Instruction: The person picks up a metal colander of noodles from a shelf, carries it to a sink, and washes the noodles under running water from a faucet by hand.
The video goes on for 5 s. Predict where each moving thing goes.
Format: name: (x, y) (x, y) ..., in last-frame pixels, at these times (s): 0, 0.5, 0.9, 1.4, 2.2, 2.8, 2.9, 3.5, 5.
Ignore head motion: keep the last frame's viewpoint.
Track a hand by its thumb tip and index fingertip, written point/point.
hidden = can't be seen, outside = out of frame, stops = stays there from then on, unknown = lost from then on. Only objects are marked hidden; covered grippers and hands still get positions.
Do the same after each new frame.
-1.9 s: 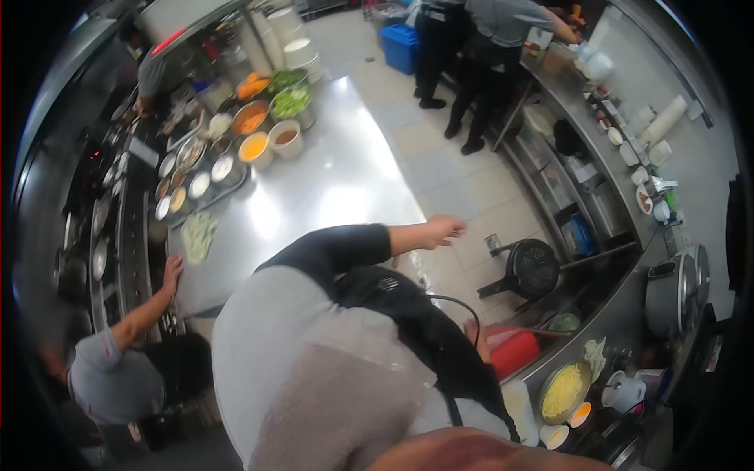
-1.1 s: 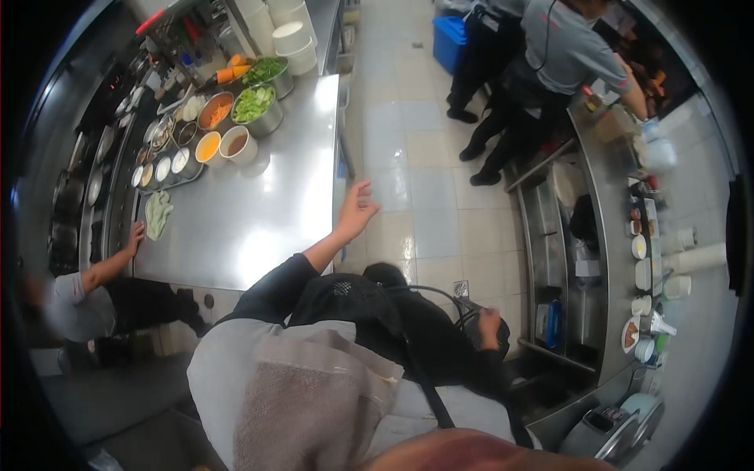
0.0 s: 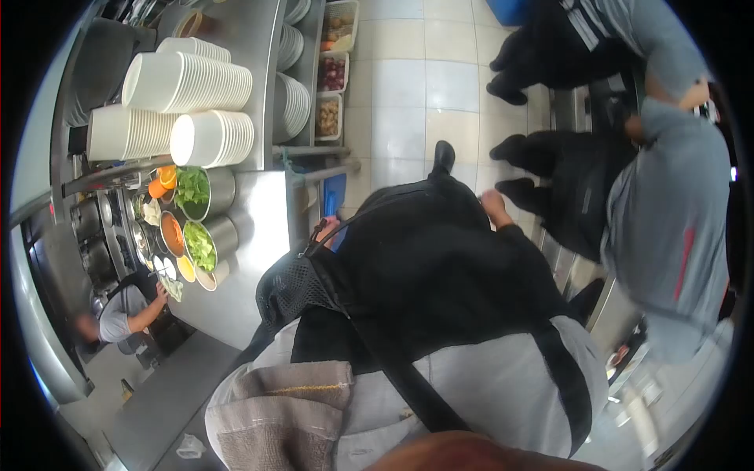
left hand: (336, 221)/(336, 218) (334, 194)/(335, 196) (325, 30)/(328, 32) outside outside outside outside unknown
right hand: (479, 200)/(482, 201) (456, 51)/(461, 53) (489, 50)/(489, 57) outside/(502, 2) outside outside unknown

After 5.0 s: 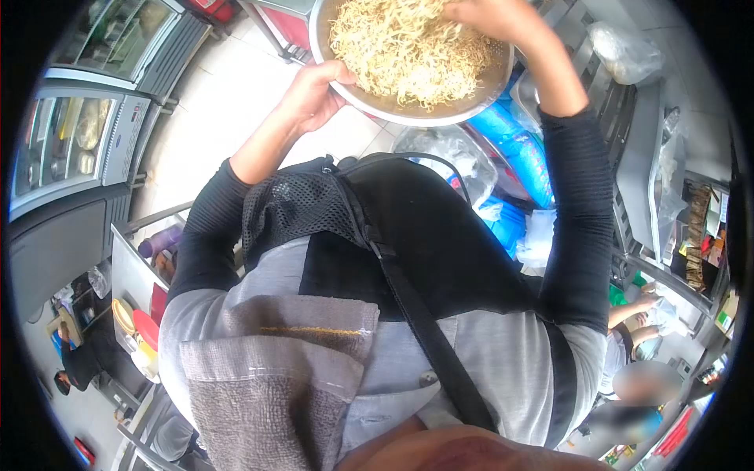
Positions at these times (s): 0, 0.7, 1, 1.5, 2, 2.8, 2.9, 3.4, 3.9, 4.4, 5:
metal colander: (411, 45) (408, 51) (394, 51) (400, 67) (444, 217) (473, 327) (484, 340) (516, 381) (536, 365) (552, 386) (550, 402)
pile of yellow noodles: (410, 47) (400, 48) (382, 53) (400, 72) (448, 265) (474, 349) (485, 357) (517, 393) (539, 376) (554, 393) (552, 406)
left hand: (351, 77)/(366, 55) (339, 86)/(355, 63) (336, 85)/(347, 62) (342, 90)/(351, 83) (414, 225)/(418, 228) (478, 340)/(475, 336) (492, 348)/(489, 346) (524, 389)/(522, 384) (542, 371)/(541, 367) (559, 387)/(558, 386) (560, 400)/(559, 400)
right hand: (442, 11)/outside (398, 15)/outside (401, 84)/(383, 60) (424, 24)/(422, 26) (459, 289)/(464, 283) (458, 405)/(459, 404) (453, 414)/(449, 413) (482, 429)/(482, 430) (521, 433)/(519, 437) (525, 435)/(522, 435) (523, 441)/(516, 446)

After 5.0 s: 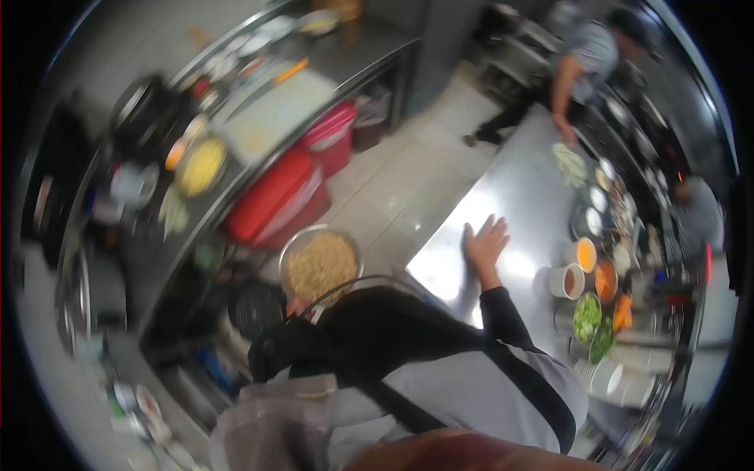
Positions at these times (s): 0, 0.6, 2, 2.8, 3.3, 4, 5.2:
metal colander: (320, 265) (365, 149) (515, 23) outside outside outside outside
pile of yellow noodles: (320, 266) (365, 151) (514, 24) outside outside outside outside
left hand: (304, 296)/(306, 296) (335, 165)/(334, 168) (502, 26)/(500, 26) outside outside outside outside
right hand: (470, 227)/(496, 218) (493, 188)/(503, 194) (539, 125)/(549, 129) (536, 55)/(543, 59) (526, 2)/(527, 4) outside outside

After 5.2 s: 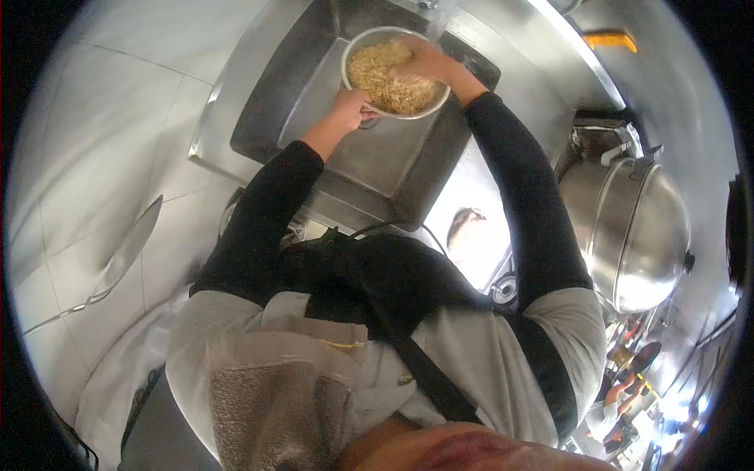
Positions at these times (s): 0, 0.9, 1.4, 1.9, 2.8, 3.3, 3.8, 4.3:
metal colander: (396, 73) (414, 73) (420, 79) (413, 64) (405, 72) (414, 74) (418, 75) (417, 84)
pile of yellow noodles: (391, 78) (404, 79) (410, 86) (398, 67) (401, 74) (411, 83) (407, 85) (415, 92)
left hand: (371, 97)/(367, 82) (383, 98)/(379, 73) (381, 97)/(381, 77) (381, 89)/(378, 66) (374, 91)/(371, 71) (380, 91)/(384, 79) (377, 92)/(379, 78) (375, 97)/(376, 80)
right hand: (396, 76)/(396, 39) (403, 65)/(408, 41) (408, 67)/(408, 52) (404, 77)/(408, 37) (417, 44)/(413, 22) (415, 68)/(411, 58) (407, 83)/(401, 55) (412, 56)/(408, 50)

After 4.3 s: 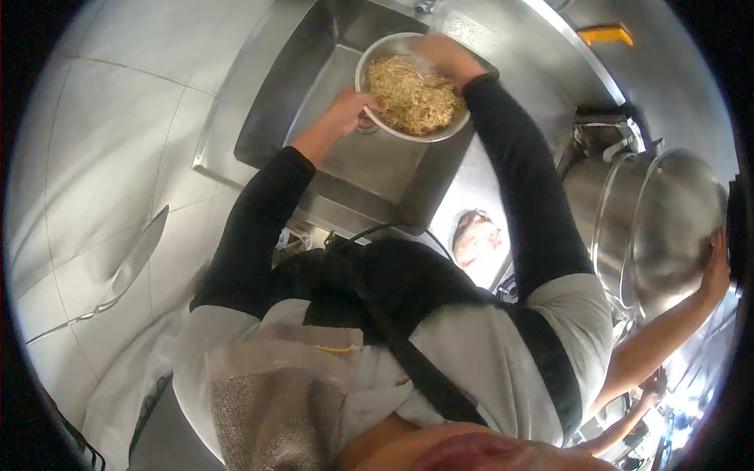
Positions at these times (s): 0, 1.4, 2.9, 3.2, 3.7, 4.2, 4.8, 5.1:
metal colander: (415, 87) (400, 67) (402, 69) (404, 69) (412, 73) (417, 76) (424, 83) (429, 79)
pile of yellow noodles: (413, 95) (397, 72) (399, 72) (400, 73) (406, 80) (412, 83) (419, 92) (423, 94)
left hand: (373, 102)/(374, 85) (373, 93)/(366, 68) (372, 96)/(365, 74) (374, 93)/(370, 75) (380, 97)/(377, 76) (382, 93)/(381, 71) (390, 97)/(390, 76) (390, 92)/(392, 75)
right hand: (409, 59)/(405, 53) (414, 38)/(408, 30) (407, 56)/(406, 37) (410, 38)/(399, 32) (420, 58)/(412, 49) (412, 62)/(401, 48) (412, 74)/(415, 64) (394, 85)/(389, 64)

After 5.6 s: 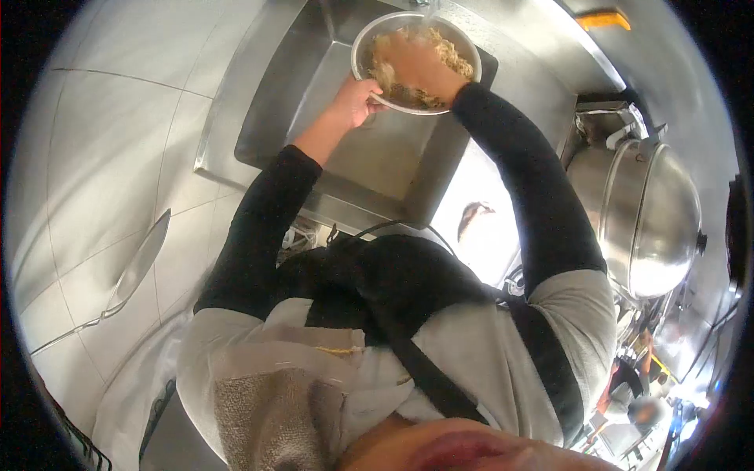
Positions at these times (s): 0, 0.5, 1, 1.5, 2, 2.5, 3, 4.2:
metal colander: (416, 64) (405, 53) (394, 47) (404, 59) (398, 67) (398, 64) (403, 64) (404, 55)
pile of yellow noodles: (416, 66) (391, 53) (390, 51) (400, 64) (393, 72) (397, 70) (401, 68) (399, 63)
left hand: (379, 91)/(378, 71) (377, 83)/(367, 57) (369, 79)/(361, 59) (376, 85)/(368, 63) (367, 97)/(361, 76) (366, 92)/(361, 74) (370, 91)/(364, 67) (373, 86)/(365, 64)
right hand: (403, 67)/(383, 48) (402, 63)/(398, 17) (396, 45)/(398, 31) (409, 38)/(405, 27) (408, 37)/(406, 33) (407, 53)/(402, 28) (415, 36)/(407, 25) (406, 64)/(393, 42)

